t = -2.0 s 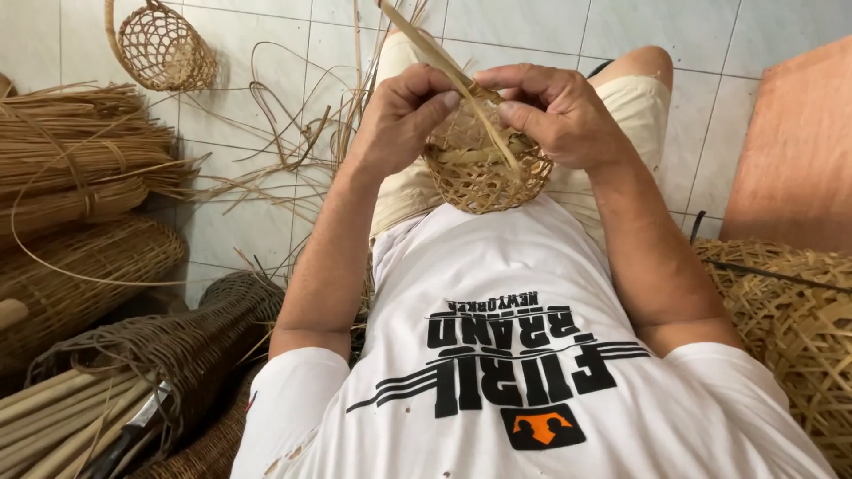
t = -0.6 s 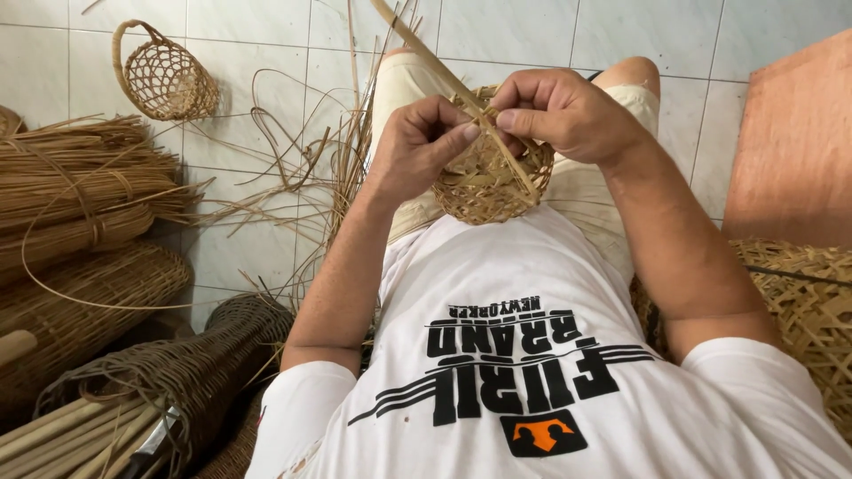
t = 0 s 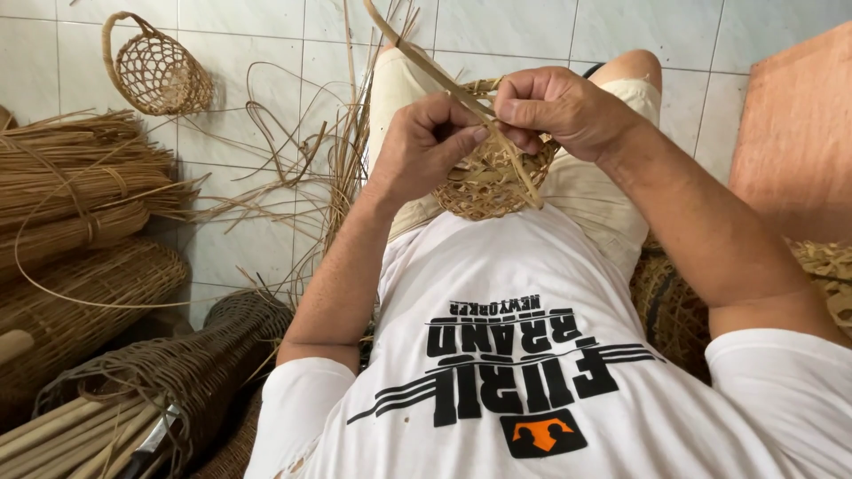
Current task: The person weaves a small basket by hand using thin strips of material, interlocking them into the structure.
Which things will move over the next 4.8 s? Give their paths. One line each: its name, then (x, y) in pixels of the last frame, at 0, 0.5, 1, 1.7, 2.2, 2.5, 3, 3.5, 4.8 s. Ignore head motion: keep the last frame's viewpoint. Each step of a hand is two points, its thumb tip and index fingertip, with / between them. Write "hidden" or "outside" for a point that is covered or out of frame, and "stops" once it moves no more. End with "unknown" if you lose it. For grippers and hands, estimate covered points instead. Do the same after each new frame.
small open-weave basket with cane handle: (495, 160) (492, 155) (490, 156) (493, 153) (480, 147) (472, 146) (473, 141) (474, 136) (471, 133)
long thin weaving strip: (490, 114) (495, 81) (490, 86) (485, 23) (480, 9) (522, 51) (530, 42) (539, 33) (534, 46)
left hand: (484, 133)/(474, 136) (487, 111)/(482, 114) (482, 105)/(466, 103) (497, 121)/(490, 122) (490, 127)/(487, 113) (503, 164)/(489, 122) (496, 168)/(491, 158) (501, 174)/(482, 146) (496, 186)/(479, 165)
right hand: (497, 112)/(512, 128) (501, 109)/(516, 132) (491, 118)/(503, 134) (499, 96)/(513, 88) (487, 98)/(505, 92) (491, 82)/(508, 81) (500, 63)/(513, 74) (503, 64)/(523, 67) (506, 97)/(523, 95)

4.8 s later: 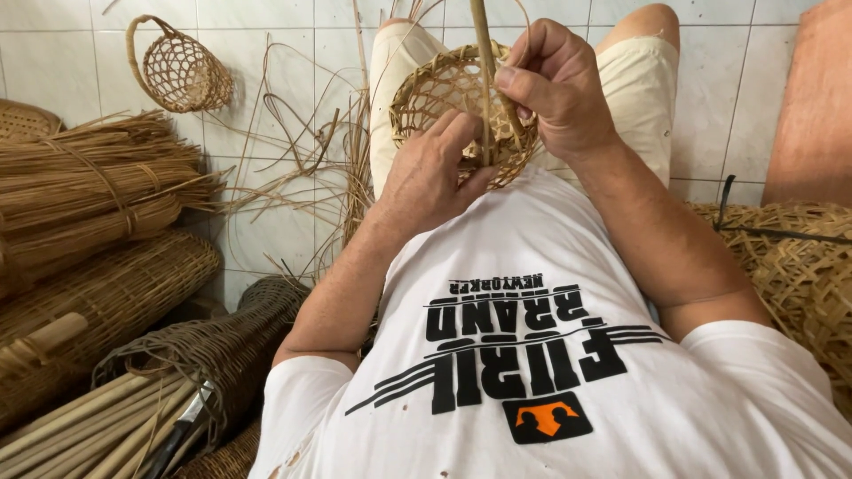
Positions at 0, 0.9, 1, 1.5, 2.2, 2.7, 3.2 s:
long thin weaving strip: (524, 16) (515, 20) (508, 20) (510, 15) outside outside outside
left hand: (496, 168)/(476, 147) (483, 123)/(477, 93) (493, 117)/(484, 94) (487, 115)/(483, 104) (446, 88)/(442, 61) (482, 81)/(479, 83) (488, 87)/(480, 88)
right hand: (498, 74)/(516, 70) (486, 78)/(505, 71) (482, 82)/(502, 77) (486, 79)/(504, 73) (488, 64)/(505, 62) stops

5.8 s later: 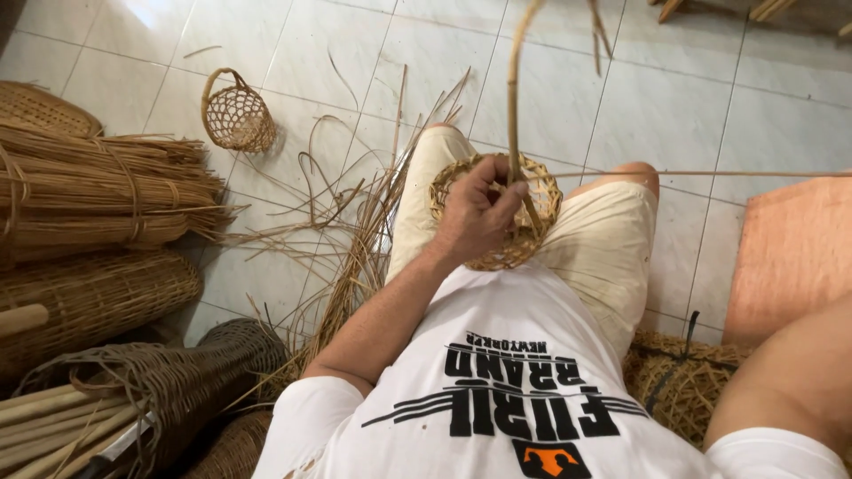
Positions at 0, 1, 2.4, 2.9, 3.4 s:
small open-weave basket with cane handle: (495, 210) (499, 210) (506, 208) stops
long thin weaving strip: hidden (666, 59) hidden (616, 135) (761, 130)
left hand: (523, 182)/(523, 181) (527, 182)/(522, 183) (535, 184)/(528, 187) (544, 182)/(536, 186) (543, 182)/(533, 187)

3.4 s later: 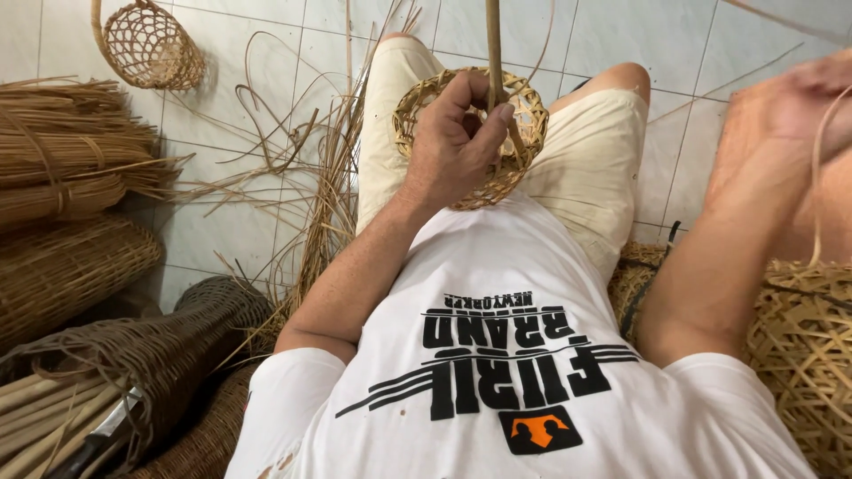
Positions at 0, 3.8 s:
small open-weave basket with cane handle: (471, 138) (417, 114)
long thin weaving strip: (759, 13) (612, 34)
left hand: (508, 105)/(497, 113) (452, 62)/(449, 66)
right hand: outside (632, 49)/(611, 50)

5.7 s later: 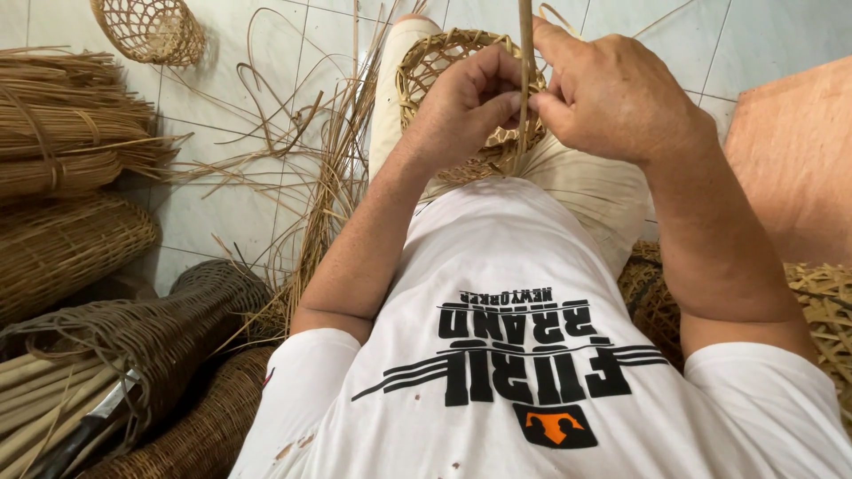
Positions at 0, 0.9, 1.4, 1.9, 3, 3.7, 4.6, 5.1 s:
small open-weave basket with cane handle: (473, 106) (475, 102) (477, 97) (475, 100) (472, 102) (514, 101) (559, 133) (569, 142)
long thin weaving strip: (556, 16) (593, 25) (594, 129) (612, 108) (366, 65) (402, 104) (308, 186) (633, 81)
left hand: (521, 99)/(522, 95) (532, 100)/(530, 103) (528, 92)/(528, 97) (517, 87)/(520, 90) (144, 70)/(151, 68) (300, 111)/(275, 62) (208, 236)/(204, 228) (422, 105)/(432, 54)
right hand: (546, 104)/(534, 50) (532, 133)/(547, 8) (506, 271)/(503, 248) (529, 116)/(519, 64) (524, 89)/(529, 74) (548, 40)/(549, 12) (568, 50)/(558, 26) (585, 49)/(569, 26)

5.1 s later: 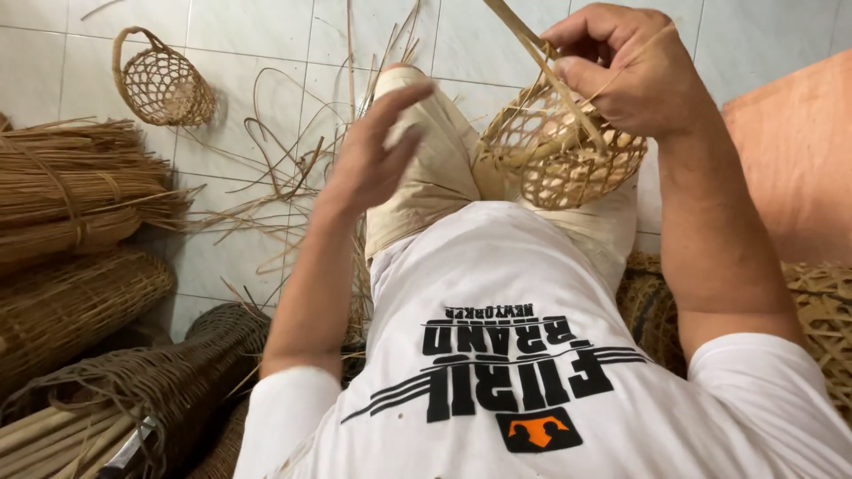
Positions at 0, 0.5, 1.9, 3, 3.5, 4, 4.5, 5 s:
long thin weaving strip: (612, 80) (581, 17) (521, 34) (503, 39) (506, 42) (435, 136) (454, 101) (524, 29)
left hand: (420, 129)/(424, 83) (513, 108)/(528, 49) (539, 100)/(543, 105) (571, 89)/(575, 79) (573, 88)/(576, 83) (572, 86)/(552, 85) (590, 83)/(595, 74) (570, 90)/(580, 57)
right hand: (562, 59)/(545, 40) (561, 91)/(541, 74) (576, 101)/(560, 86) (584, 78)/(592, 97) (590, 85)/(596, 101) (579, 96)/(586, 107) (582, 78)/(588, 92) (568, 79)/(566, 90)

